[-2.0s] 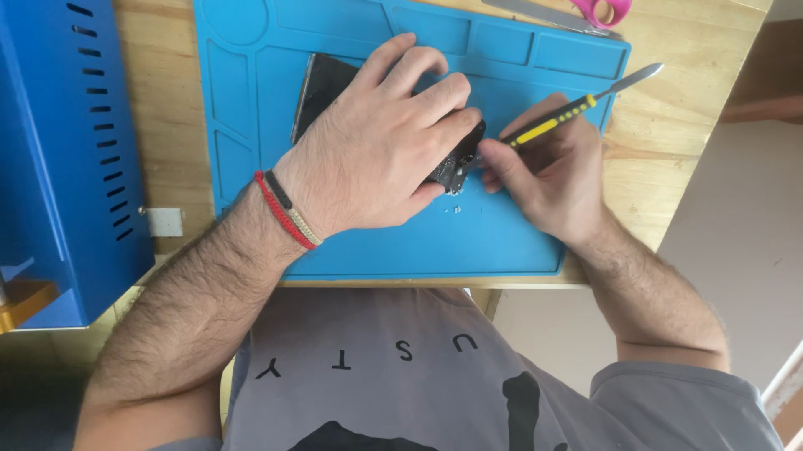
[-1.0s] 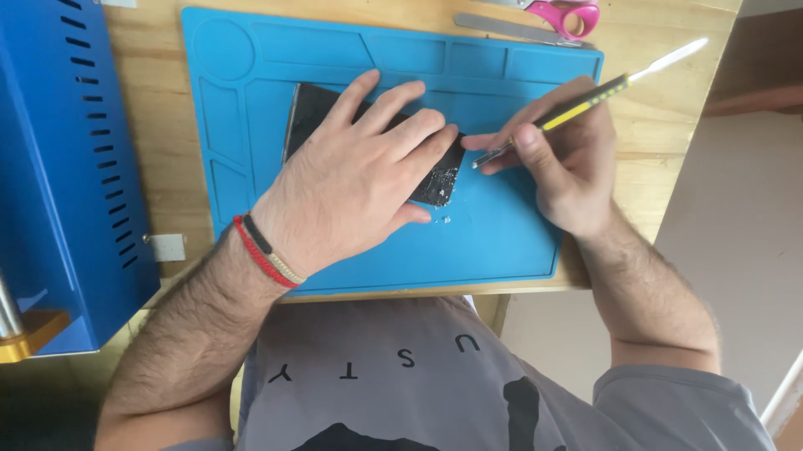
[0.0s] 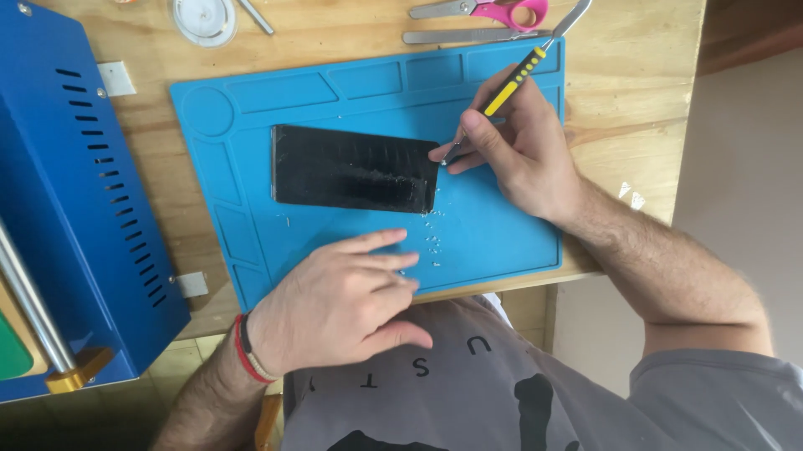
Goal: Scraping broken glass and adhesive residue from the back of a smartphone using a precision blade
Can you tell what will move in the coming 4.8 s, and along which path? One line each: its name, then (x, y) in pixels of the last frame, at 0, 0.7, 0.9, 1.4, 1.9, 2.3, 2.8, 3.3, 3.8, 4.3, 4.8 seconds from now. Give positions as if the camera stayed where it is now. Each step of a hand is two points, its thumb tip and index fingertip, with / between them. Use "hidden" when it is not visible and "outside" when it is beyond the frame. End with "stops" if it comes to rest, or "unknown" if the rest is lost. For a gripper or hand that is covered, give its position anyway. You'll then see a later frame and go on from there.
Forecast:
yellow and black precision blade tool: (514, 81) (509, 87) (489, 135) (485, 140) (489, 130) (488, 136) (487, 138) (495, 125) (488, 131) stops
left hand: (434, 344)/(403, 300) (455, 306)/(396, 297) (409, 206)/(396, 158) (406, 208)/(392, 131) (406, 207)/(392, 132) (407, 207)/(392, 132) (406, 208)/(392, 131) (405, 208)/(396, 140) stops
right hand: (466, 118)/(476, 111) (458, 126)/(468, 118) (438, 187)/(455, 174) (432, 183)/(453, 175) (434, 173)/(459, 162) (436, 177)/(454, 171) (435, 181)/(448, 180) (437, 167)/(453, 166) (434, 174)/(451, 171) (432, 176)/(447, 175) (431, 178)/(446, 177)

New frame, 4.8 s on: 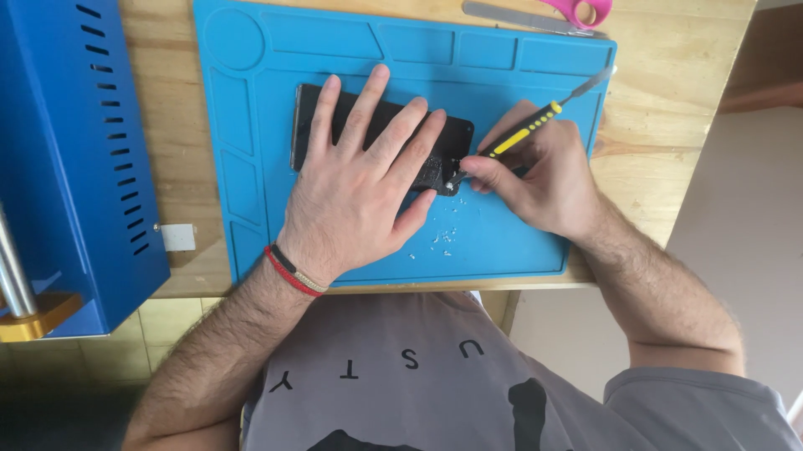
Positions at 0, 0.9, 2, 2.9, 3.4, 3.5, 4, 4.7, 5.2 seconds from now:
yellow and black precision blade tool: (531, 127) (530, 119) (526, 118) (527, 118) (519, 128) (543, 105) (549, 100) (527, 130) (528, 127)
right hand: (464, 163)/(477, 165) (463, 160)/(483, 153) (461, 158)/(480, 155) (463, 159)/(481, 153) (459, 176)/(477, 161) (474, 138)/(493, 134) (480, 126)/(503, 125) (462, 168)/(478, 171) (463, 163)/(477, 180)

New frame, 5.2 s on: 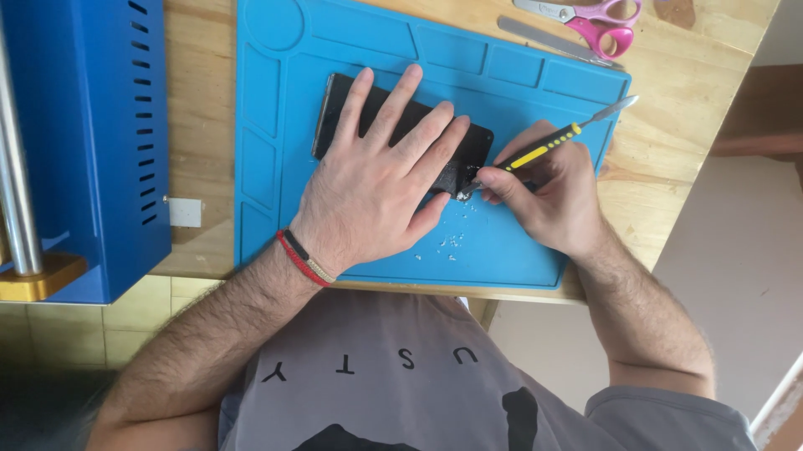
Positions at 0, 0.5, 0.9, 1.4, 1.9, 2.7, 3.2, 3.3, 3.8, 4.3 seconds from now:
yellow and black precision blade tool: (547, 144) (547, 148) (554, 139) (576, 121) (550, 146) (573, 125) (572, 126) (575, 123) (572, 124) (549, 150)
right hand: (481, 172)/(490, 190) (480, 176)/(489, 191) (484, 164)/(498, 169) (504, 135)/(528, 135) (480, 173)/(493, 186) (501, 139)/(522, 141) (499, 141)/(522, 140) (503, 135)/(525, 136) (500, 139)/(522, 138) (479, 174)/(491, 183)

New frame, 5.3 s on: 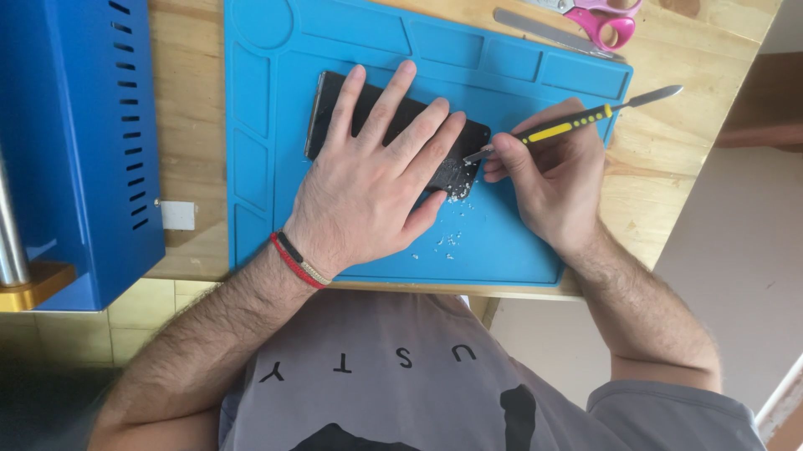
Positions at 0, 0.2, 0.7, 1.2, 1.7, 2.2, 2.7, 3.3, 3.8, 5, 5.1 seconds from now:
yellow and black precision blade tool: (571, 123) (555, 134) (572, 121) (558, 132) (534, 147) (605, 111) (603, 106) stops
left hand: (446, 192)/(459, 117) (448, 192)/(459, 118) (447, 192)/(460, 117) (448, 193)/(459, 117) (447, 191)/(458, 116) (447, 192)/(464, 127) (480, 259)/(440, 208) (484, 253)/(440, 205) (481, 289)/(428, 260) (471, 286)/(454, 237) (480, 271)/(462, 215)
right hand: (496, 137)/(517, 135) (484, 156)/(504, 154) (497, 133)/(521, 132) (485, 155)/(507, 149) (472, 179)/(482, 182) (538, 114)/(549, 111) (537, 108)/(543, 109) stops

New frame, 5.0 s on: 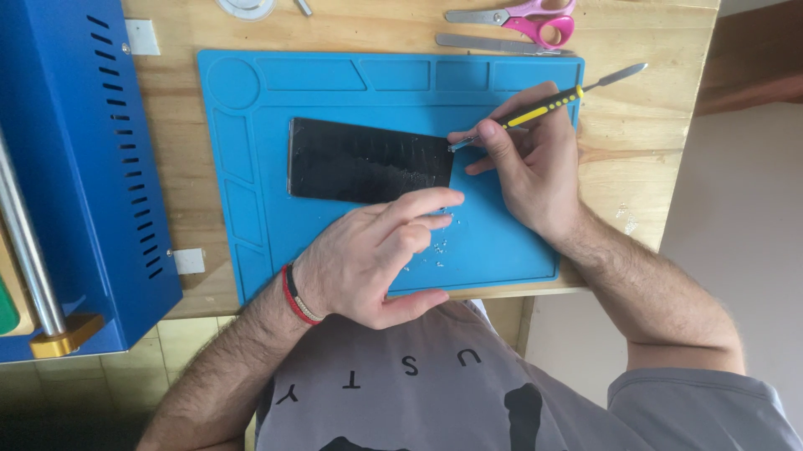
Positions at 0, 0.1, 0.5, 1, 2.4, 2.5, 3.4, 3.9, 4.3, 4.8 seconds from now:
yellow and black precision blade tool: (547, 105) (546, 105) (545, 104) (547, 108) (492, 146) (488, 151) (496, 137) (504, 135) (514, 124) (512, 120)
left hand: (448, 292)/(424, 249) (454, 277)/(427, 228) (458, 290)/(439, 231) (440, 275)/(405, 259) (413, 212)/(410, 139) stops
right hand: (483, 121)/(498, 117) (482, 122)/(496, 118) (481, 122)/(497, 116) (483, 122)/(498, 118) (442, 190)/(459, 179) (441, 194)/(458, 183) (443, 175)/(461, 169) (448, 165)/(466, 164) (452, 156)/(471, 152) (452, 151)/(472, 148)

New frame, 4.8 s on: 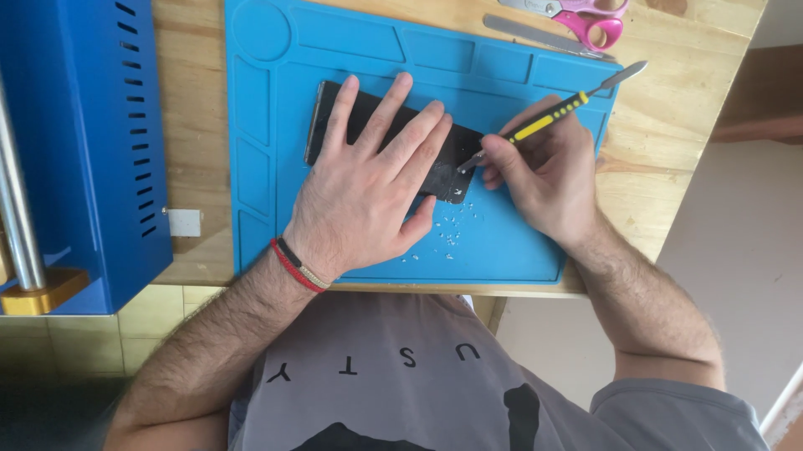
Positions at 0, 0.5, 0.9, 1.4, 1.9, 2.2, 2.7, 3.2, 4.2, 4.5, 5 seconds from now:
yellow and black precision blade tool: (552, 115) (528, 146) (554, 116) (537, 137) (528, 146) (522, 152) (532, 142) (553, 123) (555, 118) (525, 147) (552, 122)
right hand: (484, 139)/(504, 139) (468, 175)/(474, 178) (485, 135)/(506, 140) (470, 161)/(487, 162) (466, 175)/(476, 190) (462, 185)/(472, 179) (468, 168)/(479, 183) (482, 143)/(505, 144) (485, 135)/(507, 135) (464, 178)/(474, 184) (483, 139)/(503, 141)

